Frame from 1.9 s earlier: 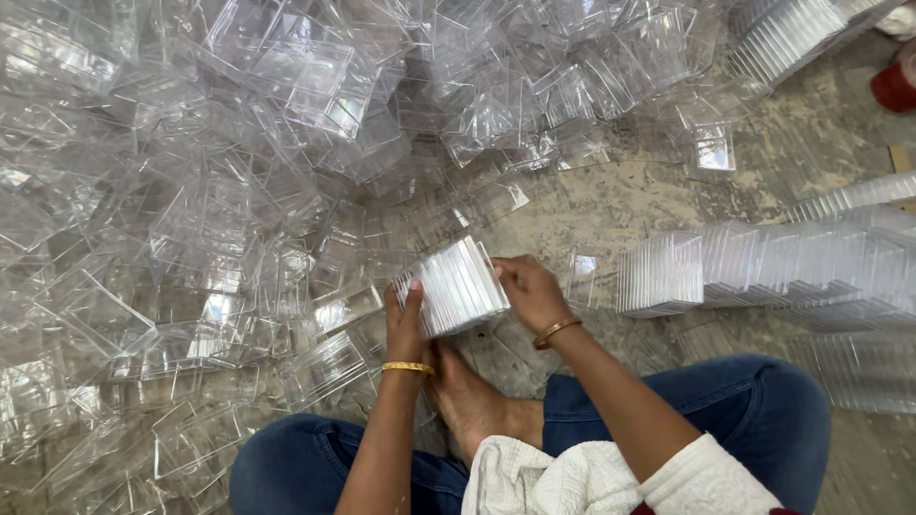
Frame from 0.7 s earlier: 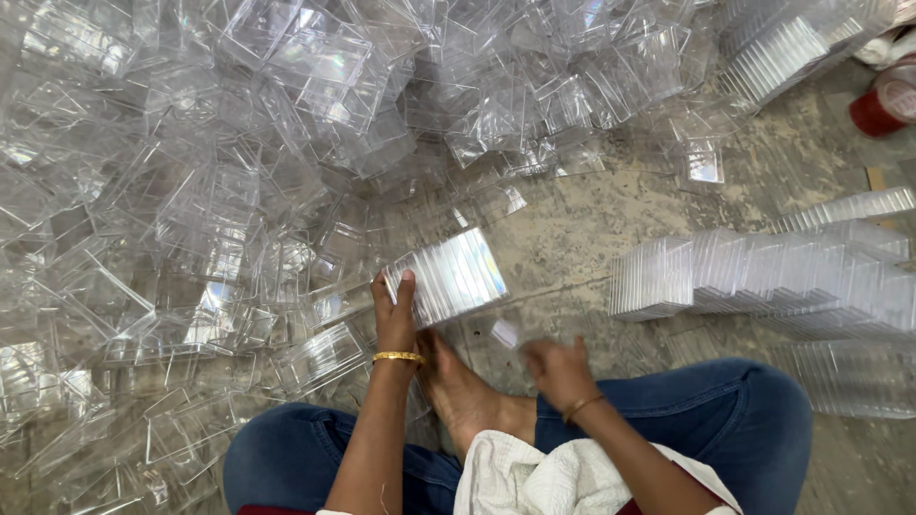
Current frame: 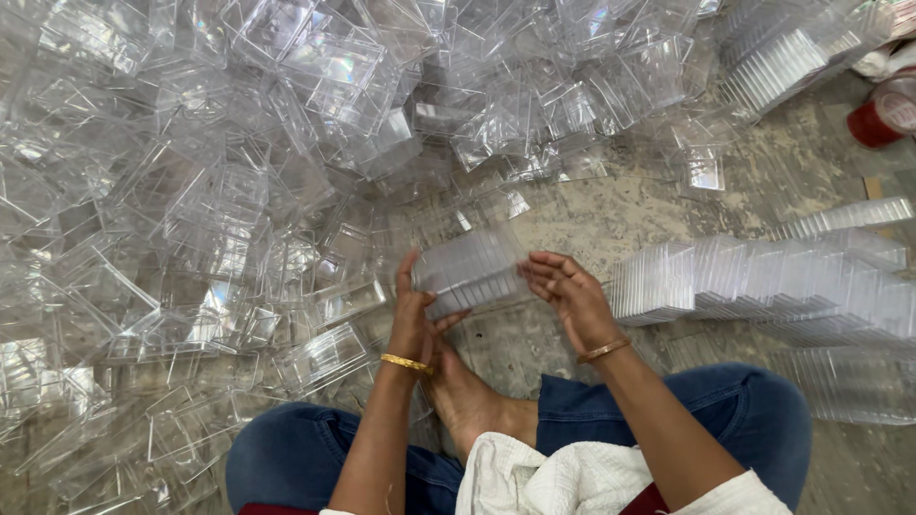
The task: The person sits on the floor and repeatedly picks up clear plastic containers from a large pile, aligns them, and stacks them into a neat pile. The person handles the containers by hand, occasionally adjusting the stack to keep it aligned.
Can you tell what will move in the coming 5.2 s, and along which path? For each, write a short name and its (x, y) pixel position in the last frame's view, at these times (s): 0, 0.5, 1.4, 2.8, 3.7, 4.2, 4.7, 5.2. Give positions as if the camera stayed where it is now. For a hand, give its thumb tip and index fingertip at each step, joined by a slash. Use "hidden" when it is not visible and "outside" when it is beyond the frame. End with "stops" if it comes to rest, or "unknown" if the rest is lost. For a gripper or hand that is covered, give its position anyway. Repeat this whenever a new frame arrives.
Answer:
stack of clear plastic containers: (467, 272) (497, 266) (571, 289) (656, 293) (699, 296) stops
left hand: (435, 290)/(420, 258) (433, 285)/(481, 306) (434, 282)/(428, 269) (388, 415)/(405, 354) (461, 271)/(462, 270) (437, 268)/(428, 235) (458, 292)/(432, 241) (413, 267)/(416, 245)
right hand: (544, 284)/(531, 256) (557, 255)/(538, 207) (544, 318)/(577, 298) (572, 299)/(574, 289) (566, 308)/(572, 277) (620, 303)/(642, 261) (809, 298)/(866, 259) (586, 340)/(584, 322)

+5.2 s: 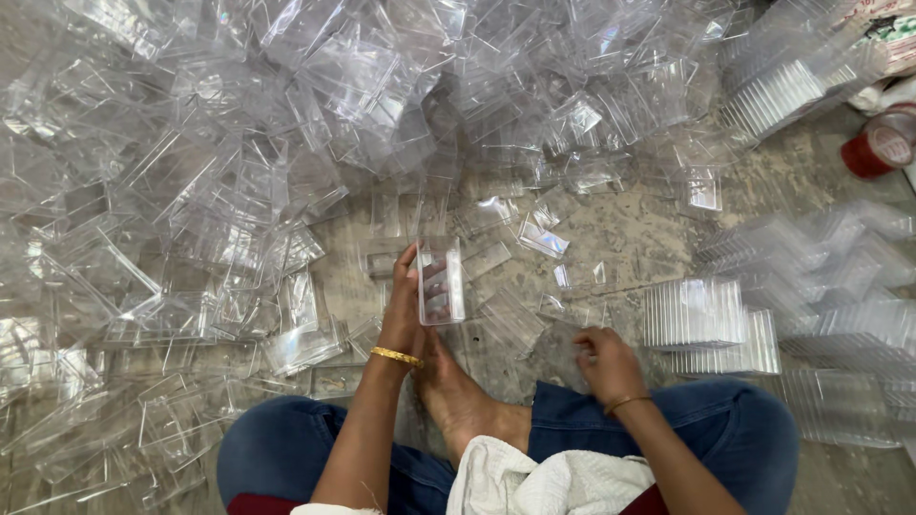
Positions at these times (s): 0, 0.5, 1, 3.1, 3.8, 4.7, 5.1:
stack of clear plastic containers: (441, 282) (465, 286) (455, 289) (411, 282) (440, 296) (455, 297) (435, 283)
left hand: (413, 268)/(417, 247) (441, 283)/(426, 249) (439, 279)/(421, 252) (412, 281)/(381, 261) (438, 290)/(418, 271) (443, 293)/(422, 270) (421, 281)/(403, 261)
right hand: (580, 351)/(578, 333) (510, 274)/(519, 259) (479, 302)/(482, 270) (805, 263)/(840, 216) (494, 298)/(484, 279) (494, 297)/(483, 283) (544, 277)/(539, 221)

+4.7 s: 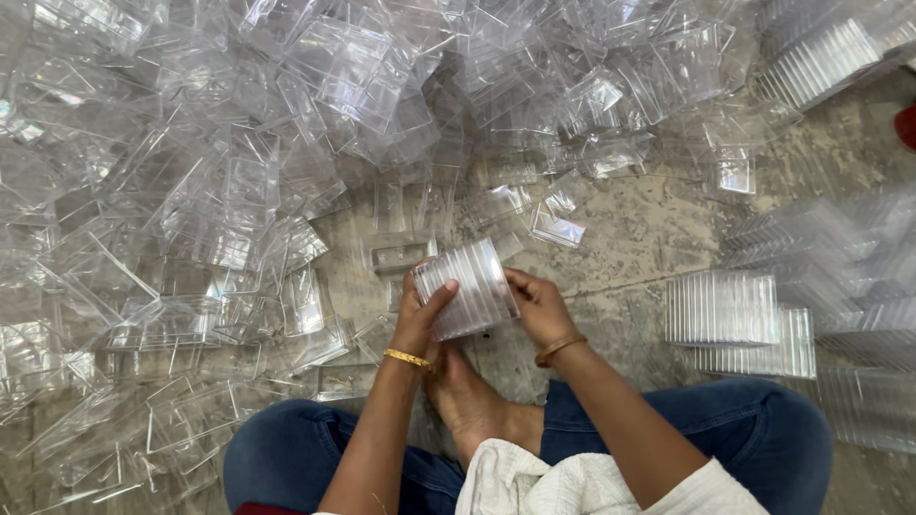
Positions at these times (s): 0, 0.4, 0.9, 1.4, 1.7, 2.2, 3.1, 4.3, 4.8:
stack of clear plastic containers: (465, 289) (444, 275) (449, 276) (452, 270) (439, 267) (448, 268) (447, 267) (466, 281) (441, 265)
clear plastic container: (558, 227) (559, 223) (540, 244) hidden hidden hidden hidden hidden hidden
left hand: (452, 286)/(431, 261) (429, 274)/(412, 252) (437, 275)/(414, 254) (430, 274)/(411, 257) (421, 270)/(404, 253) (430, 270)/(406, 251) (424, 269)/(404, 252) (438, 279)/(425, 247) (416, 271)/(400, 248)
right hand: (506, 288)/(495, 273) (559, 265)/(554, 206) (562, 234)/(566, 220) (519, 265)/(515, 243) (521, 251)/(508, 235) (509, 236)/(498, 230) (567, 293)/(571, 281) (532, 287)/(520, 258) (522, 239)/(507, 183)

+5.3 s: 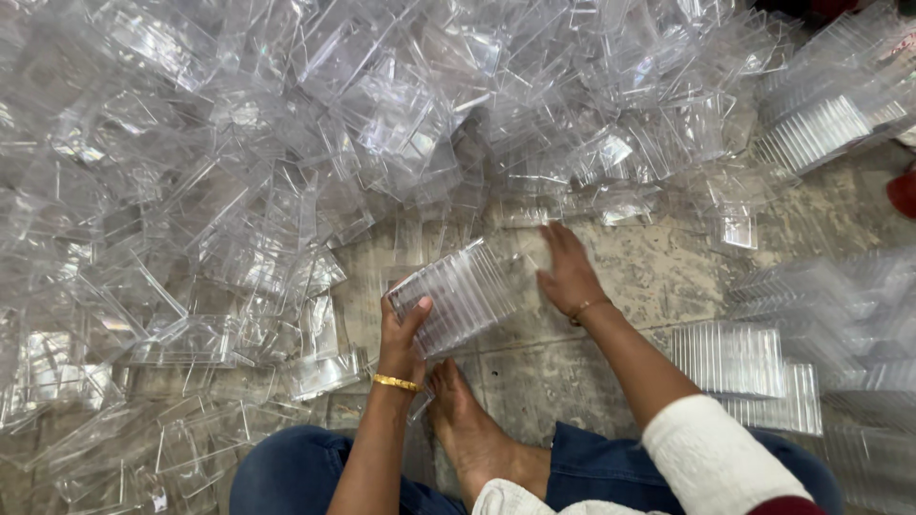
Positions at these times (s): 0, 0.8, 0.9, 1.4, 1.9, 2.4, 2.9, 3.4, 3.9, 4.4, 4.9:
stack of clear plastic containers: (452, 296) (466, 300) (471, 296) (491, 291) (474, 289) (495, 299) (491, 299) (516, 327) (688, 356) (697, 353) (697, 353)
left hand: (427, 301)/(410, 278) (438, 304)/(399, 270) (441, 297)/(408, 267) (426, 294)/(481, 312) (428, 289)/(424, 266) (437, 295)/(473, 314) (437, 294)/(473, 297) (507, 323)/(523, 309) (312, 228)/(280, 205) (322, 213)/(239, 178) (462, 272)/(465, 237)
right hand: (537, 269)/(532, 230) (536, 279)/(521, 283) (555, 278)/(539, 262) (548, 282)/(546, 246) (551, 292)/(543, 238) (565, 261)/(559, 229) (569, 309)/(556, 231) (513, 377)/(555, 294) (631, 359)/(670, 360) (602, 376)/(645, 373) (605, 378)/(645, 376)

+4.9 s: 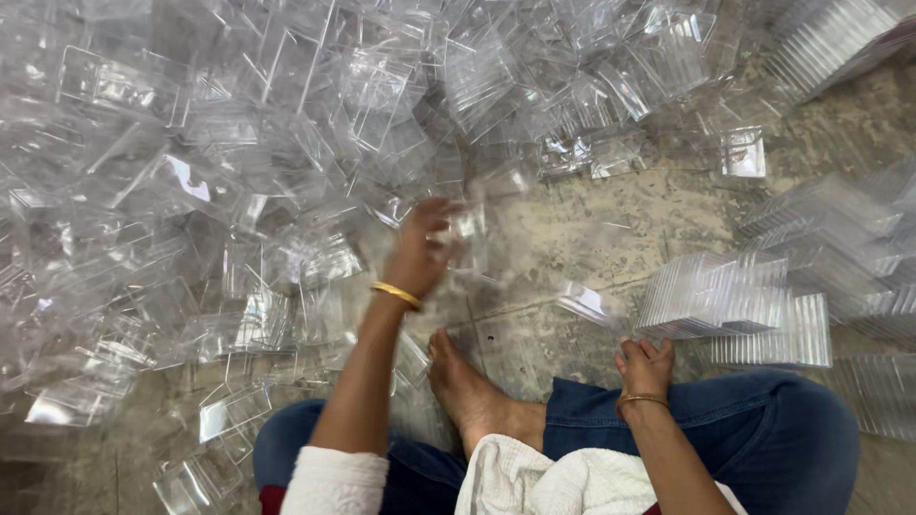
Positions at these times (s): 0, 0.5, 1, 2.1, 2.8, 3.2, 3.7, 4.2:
stack of clear plastic containers: hidden hidden hidden (496, 302) (474, 298) (468, 301) (441, 275) (471, 280)
left hand: (456, 246)/(454, 212) (360, 400)/(344, 313) (406, 336)/(387, 277) (489, 311)/(493, 273) (455, 271)/(463, 254) (451, 263)/(455, 256) (413, 259)/(430, 242) (448, 271)/(463, 249)
right hand: (623, 333)/(669, 328) (415, 411)/(389, 381) (445, 314)/(455, 289) (602, 260)/(604, 220) (520, 318)/(494, 278) (465, 344)/(481, 275) (534, 247)/(549, 183) (547, 271)/(553, 254)

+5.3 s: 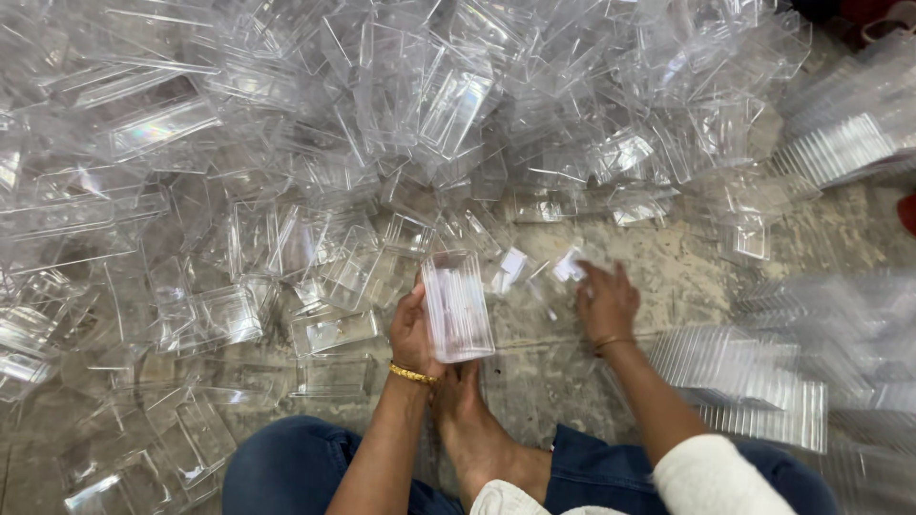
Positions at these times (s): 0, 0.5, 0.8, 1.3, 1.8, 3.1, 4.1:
stack of clear plastic containers: (458, 305) (453, 293) (461, 297) (463, 295) (482, 292) (475, 296) (482, 299)
left hand: (417, 288)/(440, 256) (408, 273)/(428, 259) (417, 272)/(421, 262) (417, 272)/(421, 263) (435, 278)/(435, 269) (436, 275)/(435, 269) (442, 278)/(442, 275)
right hand: (576, 283)/(574, 253) (557, 247)/(575, 220) (502, 293)/(503, 261) (576, 295)/(585, 262) (537, 289)/(543, 265) (525, 308)/(514, 282) (552, 349)/(525, 327)

